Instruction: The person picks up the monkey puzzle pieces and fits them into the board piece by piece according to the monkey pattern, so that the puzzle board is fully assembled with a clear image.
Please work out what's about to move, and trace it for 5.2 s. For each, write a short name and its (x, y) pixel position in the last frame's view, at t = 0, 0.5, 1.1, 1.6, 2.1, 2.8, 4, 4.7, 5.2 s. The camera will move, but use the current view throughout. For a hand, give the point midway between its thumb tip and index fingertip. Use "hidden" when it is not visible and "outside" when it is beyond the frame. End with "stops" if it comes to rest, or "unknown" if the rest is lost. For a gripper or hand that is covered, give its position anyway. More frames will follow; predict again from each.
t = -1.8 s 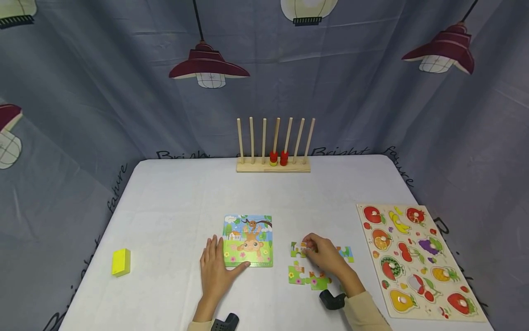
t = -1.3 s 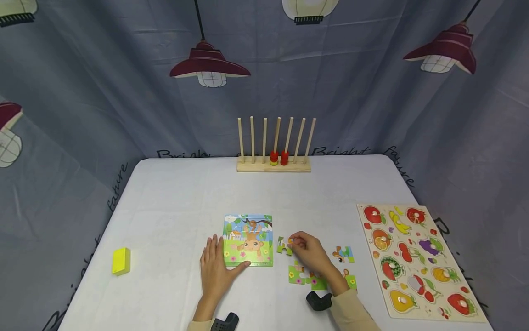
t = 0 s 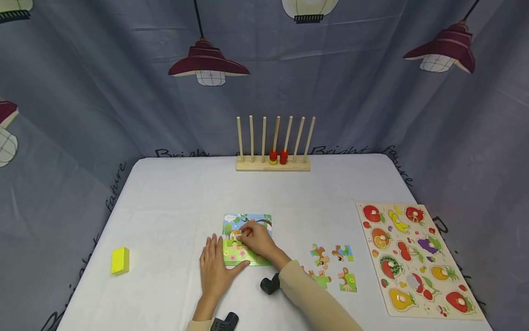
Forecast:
right hand: (243, 235) (242, 234) (241, 237) (240, 240) (230, 253) (230, 256) (244, 243) (307, 236) (332, 247)

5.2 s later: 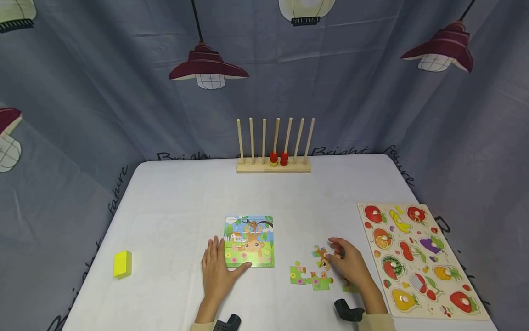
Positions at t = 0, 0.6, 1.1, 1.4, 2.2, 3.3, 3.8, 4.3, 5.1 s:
jigsaw piece with monkey body: (321, 257) (322, 256) (324, 255) (326, 256) (317, 253) (264, 233) (252, 234) (251, 237) (249, 240)
right hand: (333, 248) (329, 254) (329, 256) (331, 257) (322, 252) (267, 231) (256, 237) stops

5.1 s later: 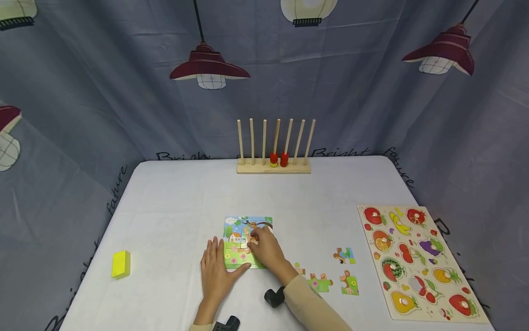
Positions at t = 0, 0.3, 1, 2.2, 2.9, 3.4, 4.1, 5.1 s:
right hand: (254, 241) (253, 246) (252, 254) (320, 237) (362, 261) (356, 257) (354, 253) (357, 257)

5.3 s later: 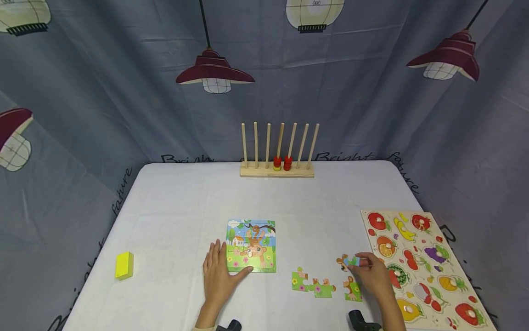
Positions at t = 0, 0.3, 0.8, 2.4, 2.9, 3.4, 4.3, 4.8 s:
blue-green jigsaw piece with monkey ear: (349, 262) (342, 262) (312, 253) (266, 243) stops
right hand: (360, 262) (353, 259) (320, 250) (271, 242) (271, 244) (269, 245) (246, 263) (245, 260)

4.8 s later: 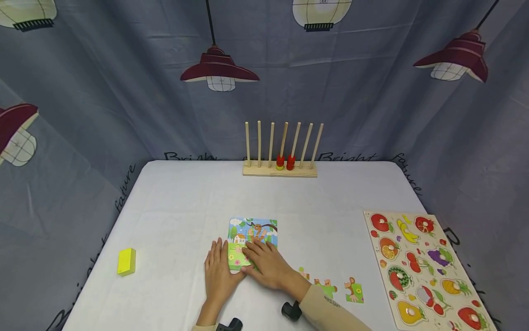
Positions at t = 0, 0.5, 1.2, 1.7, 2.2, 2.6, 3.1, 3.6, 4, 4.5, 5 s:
green corner jigsaw piece with flowers: (303, 273) (303, 273) (303, 273) (303, 273) (303, 282) (301, 283) (301, 283) (301, 284) (298, 284) (287, 274) (260, 254)
right hand: (247, 259) (266, 254) (307, 269) (307, 279) (306, 280) (304, 283) (303, 280) (303, 281) (302, 279) (293, 268) (268, 250)

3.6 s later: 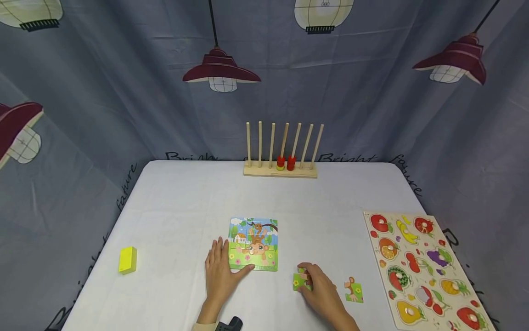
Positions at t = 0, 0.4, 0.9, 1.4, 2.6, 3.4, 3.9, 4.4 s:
green corner jigsaw piece with flowers: (301, 281) (298, 281) (287, 272) (260, 253) (238, 255) stops
right hand: (303, 280) (302, 278) (293, 267) (268, 249) (242, 252) (243, 254) (245, 254) (272, 247)

